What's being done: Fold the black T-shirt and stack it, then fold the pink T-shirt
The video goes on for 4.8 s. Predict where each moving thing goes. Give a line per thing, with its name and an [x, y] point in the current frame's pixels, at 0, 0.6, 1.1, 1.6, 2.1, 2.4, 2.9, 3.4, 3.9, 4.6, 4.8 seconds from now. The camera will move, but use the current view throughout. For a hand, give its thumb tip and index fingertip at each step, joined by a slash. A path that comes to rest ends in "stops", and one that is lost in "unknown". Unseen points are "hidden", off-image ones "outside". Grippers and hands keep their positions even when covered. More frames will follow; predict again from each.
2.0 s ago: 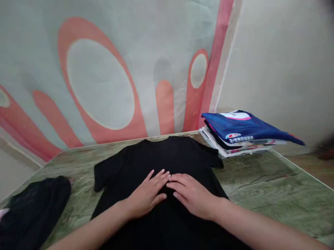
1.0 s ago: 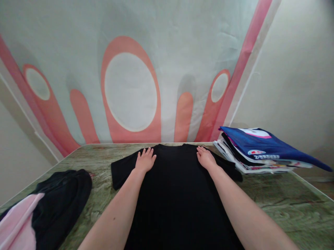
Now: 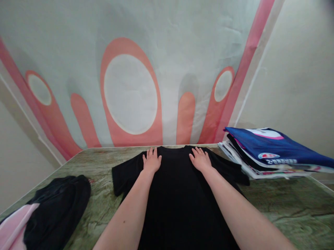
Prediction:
left hand: [159, 155]/[156, 148] [174, 154]/[174, 150] [173, 157]/[170, 148] [158, 219]/[163, 198] outside outside [177, 184]/[175, 171] [156, 177]/[155, 167] [161, 181]/[163, 171] [181, 196]/[181, 181] [176, 203]/[180, 190]
right hand: [191, 154]/[193, 149] [182, 158]/[181, 151] [186, 155]/[188, 148] [202, 219]/[194, 195] outside/[196, 243] outside [180, 189]/[179, 174] [206, 175]/[201, 167] [204, 178]/[199, 169] stops

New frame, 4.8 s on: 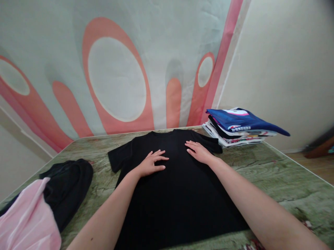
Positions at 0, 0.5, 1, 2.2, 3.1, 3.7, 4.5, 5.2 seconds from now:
left hand: [165, 168]/[168, 160] [163, 169]/[167, 163] [163, 168]/[167, 163] [166, 186]/[169, 183] [167, 163]/[169, 154] [162, 159]/[165, 151] [145, 153]/[144, 147] [148, 153]/[149, 148]

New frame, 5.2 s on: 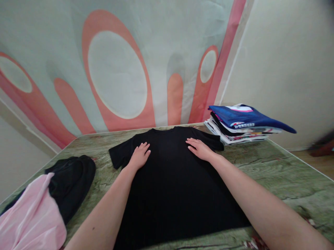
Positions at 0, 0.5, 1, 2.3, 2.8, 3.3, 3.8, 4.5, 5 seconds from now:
right hand: [189, 148]/[185, 142] [189, 147]/[185, 142] [189, 148]/[185, 142] [190, 147]/[185, 141] [167, 147]/[163, 141] [178, 134]/[175, 129] [171, 139]/[169, 132] [177, 134]/[179, 129] [178, 134]/[178, 130]

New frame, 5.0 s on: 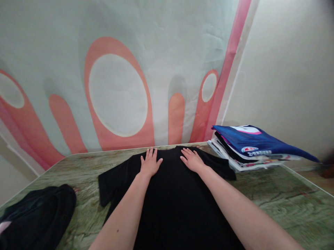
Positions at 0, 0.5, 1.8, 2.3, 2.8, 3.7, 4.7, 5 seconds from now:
left hand: [161, 159]/[156, 150] [157, 158]/[154, 153] [133, 151]/[133, 146] [121, 165]/[116, 167] [119, 162]/[118, 162] [118, 158]/[117, 160] [157, 159]/[150, 153] [152, 162]/[147, 156]

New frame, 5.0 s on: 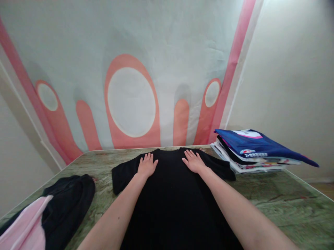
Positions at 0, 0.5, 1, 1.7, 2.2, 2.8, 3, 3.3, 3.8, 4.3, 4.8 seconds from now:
left hand: [158, 160]/[153, 154] [179, 179]/[176, 167] [167, 189]/[168, 176] outside/[177, 229] outside/[147, 221] [153, 172]/[153, 163] [153, 170]/[153, 161] [150, 175]/[151, 165] [166, 180]/[164, 168] [165, 189]/[167, 176] unknown

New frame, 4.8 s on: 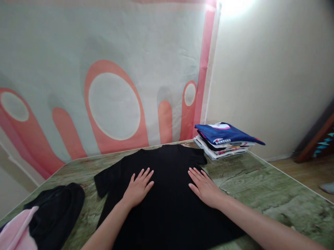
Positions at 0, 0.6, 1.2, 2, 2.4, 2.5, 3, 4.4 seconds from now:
black T-shirt: [158, 187] [158, 187] [158, 187] [158, 187] [158, 187] [161, 183] stops
right hand: [190, 185]/[188, 172] [162, 176]/[162, 165] [176, 160]/[175, 155] [190, 179]/[187, 168] [193, 178]/[188, 168] [195, 175]/[189, 166] [191, 188]/[184, 175] [192, 186]/[184, 174]

